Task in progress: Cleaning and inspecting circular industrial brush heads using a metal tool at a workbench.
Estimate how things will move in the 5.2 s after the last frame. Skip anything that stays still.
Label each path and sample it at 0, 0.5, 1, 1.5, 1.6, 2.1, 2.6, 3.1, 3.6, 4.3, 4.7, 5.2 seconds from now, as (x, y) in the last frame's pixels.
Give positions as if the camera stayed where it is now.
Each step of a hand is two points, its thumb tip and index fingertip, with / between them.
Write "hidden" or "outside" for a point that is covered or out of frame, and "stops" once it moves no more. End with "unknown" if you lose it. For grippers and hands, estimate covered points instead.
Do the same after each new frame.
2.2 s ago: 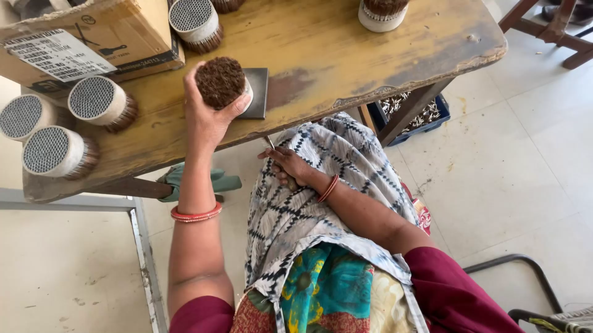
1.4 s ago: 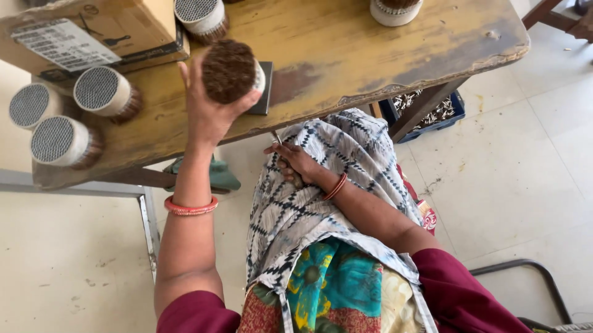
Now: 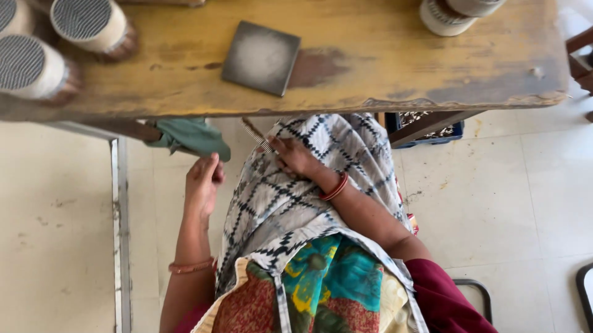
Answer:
round brown-bristle brush head: outside outside outside (229, 23) (202, 52) (176, 154) (217, 158) (217, 161) (262, 177) (221, 161) (254, 175) (221, 158)
metal comb: (260, 140) (245, 142) (257, 136) (256, 138) (254, 139) (253, 132) (226, 156) (215, 163) (269, 114) (220, 154) (250, 116) (222, 158)
left hand: (214, 159)/(217, 166) (209, 173)/(193, 164) outside (254, 32)/outside (230, 64)/(212, 10) (134, 169)/(154, 128) (223, 169)/(201, 150) (213, 170)/(204, 149) (264, 197)/(244, 163) (216, 169)/(206, 152) (249, 192)/(233, 154) (218, 166)/(206, 150)
right hand: (271, 137)/(261, 152) (258, 148)/(253, 160) (266, 148)/(266, 154) (269, 150)/(268, 157) (267, 151)/(263, 158) (267, 149)/(265, 138) (252, 162)/(233, 148) (243, 164)/(220, 151) (272, 121)/(264, 112) (241, 160)/(225, 144) (258, 127)/(254, 114) (245, 161)/(227, 147)

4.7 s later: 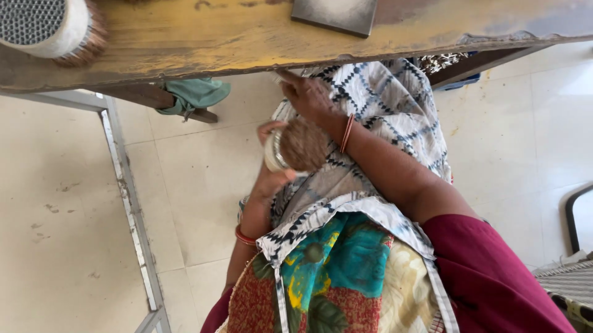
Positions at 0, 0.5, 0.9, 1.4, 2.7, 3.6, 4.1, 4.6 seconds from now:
round brown-bristle brush head: (296, 147) (247, 125) (310, 147) (250, 127) (244, 129) (241, 126) (303, 150) (245, 125)
metal comb: (281, 76) (263, 125) (277, 80) (263, 127) (254, 116) (259, 124) (282, 77) (261, 127)
left hand: (299, 168)/(276, 122) (251, 135)/(231, 115) (316, 170)/(293, 120) (251, 139)/(252, 120) (249, 140)/(231, 120) (245, 137)/(231, 115) (298, 173)/(286, 126) (246, 138)/(246, 117)
right hand: (291, 89)/(284, 74) (287, 130)/(271, 112) (295, 95)/(285, 75) (288, 132)/(270, 114) (274, 126)/(259, 104) (281, 129)/(267, 113) (290, 96)/(278, 80) (285, 133)/(270, 116)

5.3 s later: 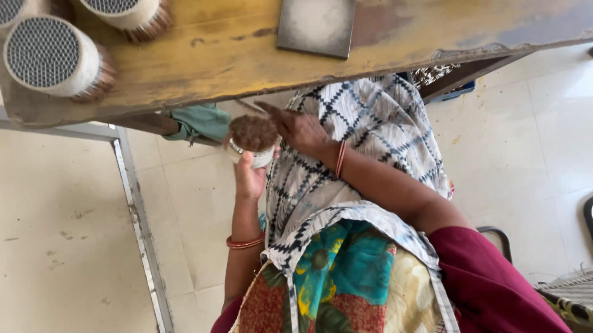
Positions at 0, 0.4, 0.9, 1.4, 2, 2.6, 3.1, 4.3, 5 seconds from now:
round brown-bristle brush head: (252, 140) (241, 138) (236, 140) (239, 140) (235, 126) (239, 136) (225, 135) (239, 137) (231, 140)
metal comb: (254, 108) (258, 140) (249, 131) (248, 124) (261, 97) (248, 124) (256, 108) (278, 99) (251, 130)
left hand: (248, 153)/(257, 128) (243, 150)/(242, 129) (238, 150)/(234, 132) (245, 148)/(228, 133) (242, 141)/(232, 122) (242, 145)/(219, 124) (230, 148)/(232, 132) (246, 152)/(235, 130) (218, 153)/(241, 136)
right hand: (271, 122)/(267, 96) (281, 140)/(263, 124) (266, 138)/(250, 119) (266, 134)/(253, 114) (276, 114)/(267, 93) (267, 132)/(252, 108) (276, 122)/(264, 96) (281, 114)/(274, 92) (274, 135)/(256, 115)

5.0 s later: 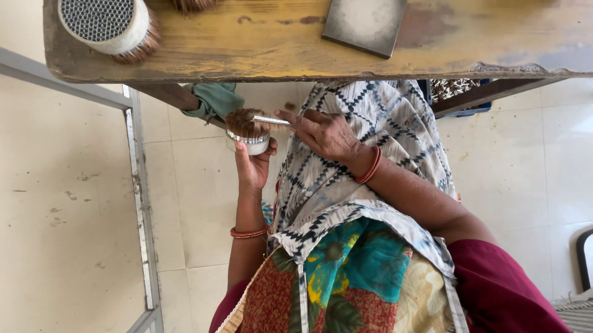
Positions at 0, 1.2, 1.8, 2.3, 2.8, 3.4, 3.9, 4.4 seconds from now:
round brown-bristle brush head: (247, 130) (249, 136) (220, 129) (203, 138) (238, 131) (243, 135) (307, 160) (248, 129)
metal comb: (273, 121) (261, 123) (273, 123) (277, 100) (268, 120) (256, 132) (261, 133) (265, 135)
left hand: (234, 142)/(257, 128) (251, 147)/(259, 135) (199, 142)/(229, 106) (187, 148)/(201, 128) (240, 145)/(245, 129) (243, 148)/(255, 134) (299, 184)/(287, 135) (247, 142)/(257, 126)
right hand: (295, 128)/(280, 107) (275, 132)/(263, 112) (284, 115)/(283, 136) (289, 117)/(292, 112) (294, 130)/(280, 106) (282, 139)/(264, 119) (306, 97)/(297, 80) (294, 138)/(275, 119)

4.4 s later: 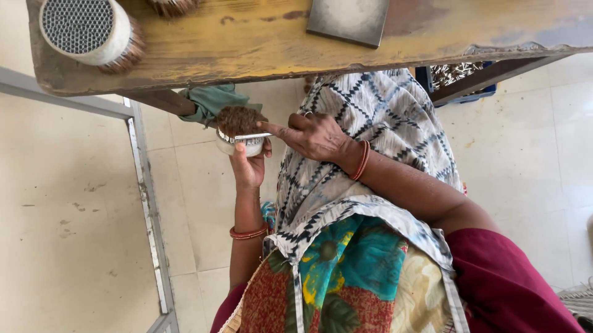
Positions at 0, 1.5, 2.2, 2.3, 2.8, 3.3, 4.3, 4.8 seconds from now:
round brown-bristle brush head: (240, 130) (240, 137) (240, 129) (242, 132) (239, 135) (315, 164) outside (435, 6)
metal comb: (255, 136) (252, 125) (265, 132) (260, 137) (255, 131) (271, 92) (315, 87) (316, 86)
left hand: (239, 144)/(249, 127) (241, 149)/(247, 131) (243, 145)/(248, 125) (242, 146)/(254, 130) (239, 145)/(243, 129) (307, 185)/(287, 130) (357, 23)/outside (465, 47)/outside
right hand: (285, 137)/(263, 120) (273, 133)/(256, 112) (288, 136)/(270, 115) (285, 140)/(266, 123) (273, 140)/(257, 118) (283, 111)/(275, 90) (318, 97)/(304, 95) (316, 91)/(304, 93)

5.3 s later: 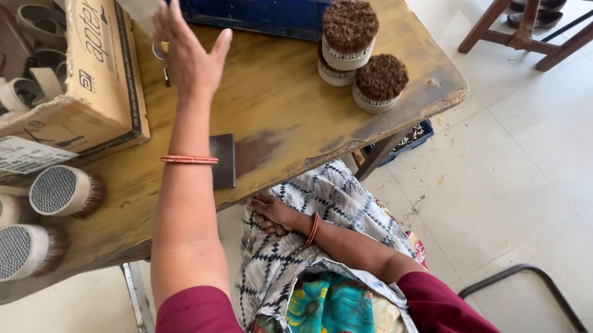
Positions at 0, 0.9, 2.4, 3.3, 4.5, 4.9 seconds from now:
round brown-bristle brush head: (163, 48) (173, 283) (226, 273) (193, 265) stops
metal comb: (242, 194) (236, 196) hidden (201, 254) (203, 256) (199, 249)
left hand: (225, 28)/outside (140, 295)/(161, 260) (228, 287)/(211, 249) (200, 269)/(187, 254) (195, 271)/(195, 252) (197, 269)/(199, 252)
right hand: (249, 203)/(244, 206) (246, 202)/(244, 204) (229, 207)/(221, 196) (220, 254)/(202, 242) (221, 255)/(202, 241) (217, 251)/(204, 238)

